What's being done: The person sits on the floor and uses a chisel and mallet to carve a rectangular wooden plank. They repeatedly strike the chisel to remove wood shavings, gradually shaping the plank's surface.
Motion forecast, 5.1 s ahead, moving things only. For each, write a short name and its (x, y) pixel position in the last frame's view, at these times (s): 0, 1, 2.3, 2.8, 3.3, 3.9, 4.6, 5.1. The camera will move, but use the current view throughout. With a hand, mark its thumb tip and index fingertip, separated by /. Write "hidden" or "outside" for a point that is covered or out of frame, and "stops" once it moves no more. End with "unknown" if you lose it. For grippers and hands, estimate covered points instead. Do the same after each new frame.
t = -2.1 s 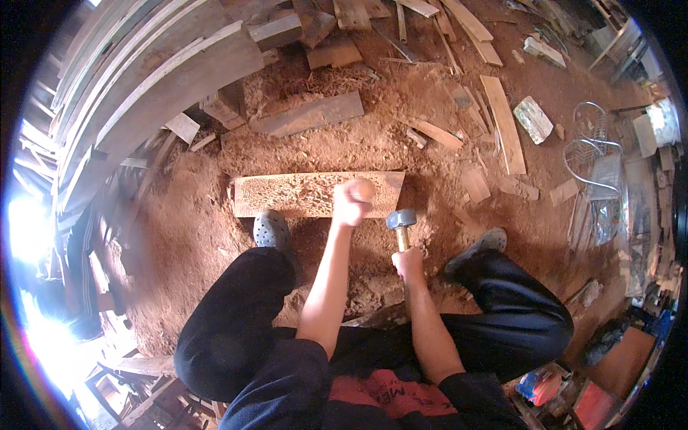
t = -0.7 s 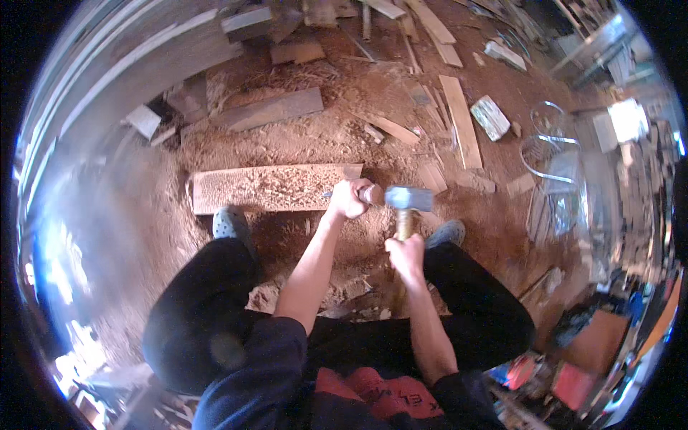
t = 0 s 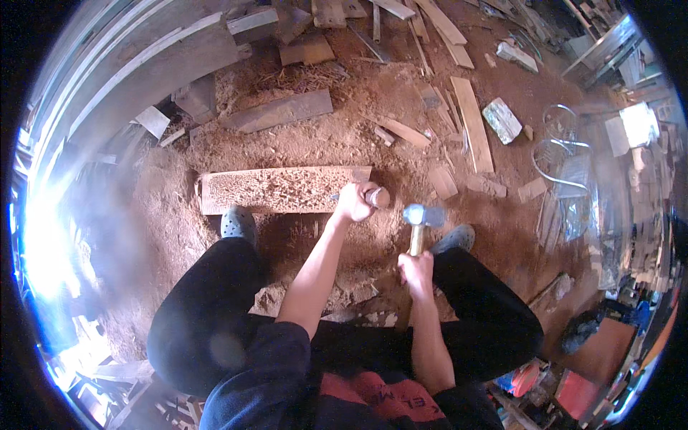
wooden-handled chisel: (365, 197) (367, 177) (374, 187) (367, 186) (328, 176) (325, 174) (367, 192) (362, 177)
metal-headed mallet: (418, 238) (372, 230) (493, 278) (508, 270) (395, 228) (367, 230) (369, 237) (385, 231)
left hand: (379, 203)/(376, 192) (378, 180)/(376, 173) (385, 197)/(384, 184) (379, 195)/(377, 182) (337, 186)/(340, 174) (339, 183)/(340, 173) (375, 201)/(380, 188) (371, 186)/(372, 174)
right hand: (401, 259)/(404, 261) (368, 249)/(371, 253) (480, 244)/(488, 255) (476, 232)/(492, 240) (381, 250)/(387, 254) (364, 248)/(371, 251) (364, 249)/(372, 250) (374, 248)/(379, 246)

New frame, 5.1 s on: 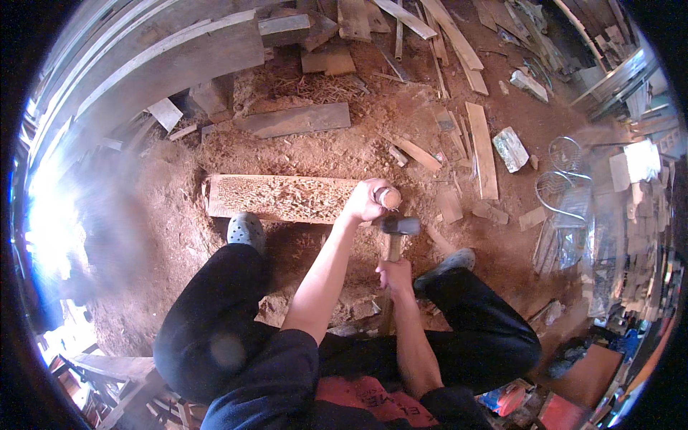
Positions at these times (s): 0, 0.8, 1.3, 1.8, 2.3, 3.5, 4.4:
wooden-handled chisel: (381, 197) (385, 200) (385, 202) (382, 209) (340, 191) (360, 195) (356, 197)
metal-headed mallet: (394, 250) (484, 272) (424, 249) (419, 254) (373, 255) (464, 246) (397, 224)
left hand: (388, 206)/(390, 194) (390, 207)/(393, 197) (396, 213)/(395, 201) (388, 216)/(389, 205) (353, 204)/(354, 195) (368, 201)/(366, 190) (369, 203)/(368, 193)
right hand: (382, 266)/(387, 265) (450, 273)/(460, 273) (403, 268)/(407, 268) (397, 273)/(403, 274) (369, 273)/(372, 278) (434, 258)/(444, 253) (392, 244)/(395, 247)

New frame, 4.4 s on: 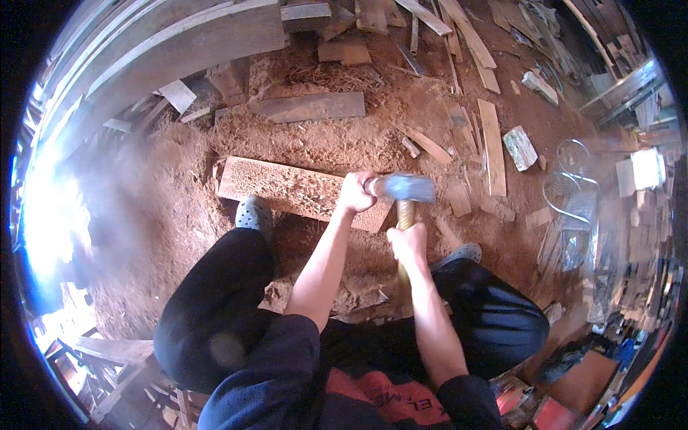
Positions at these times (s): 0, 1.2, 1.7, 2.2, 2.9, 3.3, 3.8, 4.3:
wooden-handled chisel: (367, 186) (369, 188) (374, 188) (362, 186) (409, 205) (378, 201) (375, 197) (378, 202)
metal-headed mallet: (406, 214) (373, 240) (377, 240) (373, 240) (379, 247) (376, 242) (533, 281) (522, 262)
left hand: (379, 193)/(378, 183) (375, 194)/(374, 184) (381, 197)/(380, 183) (371, 191)/(367, 181) (413, 216)/(413, 198) (387, 209)/(387, 196) (384, 203)/(382, 194) (385, 209)/(385, 198)
right hand: (401, 233)/(404, 236) (363, 256)/(366, 259) (369, 256)/(372, 258) (370, 255)/(371, 260) (372, 255)/(373, 261) (372, 256)/(375, 259) (505, 259)/(519, 261) (481, 250)/(492, 253)

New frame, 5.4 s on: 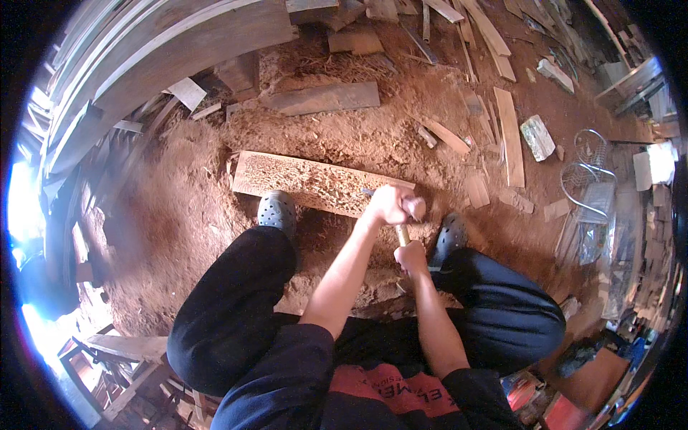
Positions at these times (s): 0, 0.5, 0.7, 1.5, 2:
wooden-handled chisel: (402, 203) (396, 190) (397, 188) (395, 182) (400, 182)
metal-headed mallet: (403, 235) (401, 234) (399, 234) (408, 233) (508, 254)
left hand: (406, 211)/(408, 199) (404, 199)/(406, 183) (404, 199)/(406, 181) (404, 189)/(403, 175) (406, 187)/(406, 176)
right hand: (400, 251)/(402, 257) (399, 249)/(401, 255) (398, 250)/(401, 256) (402, 250)/(405, 252) (473, 237)/(480, 238)

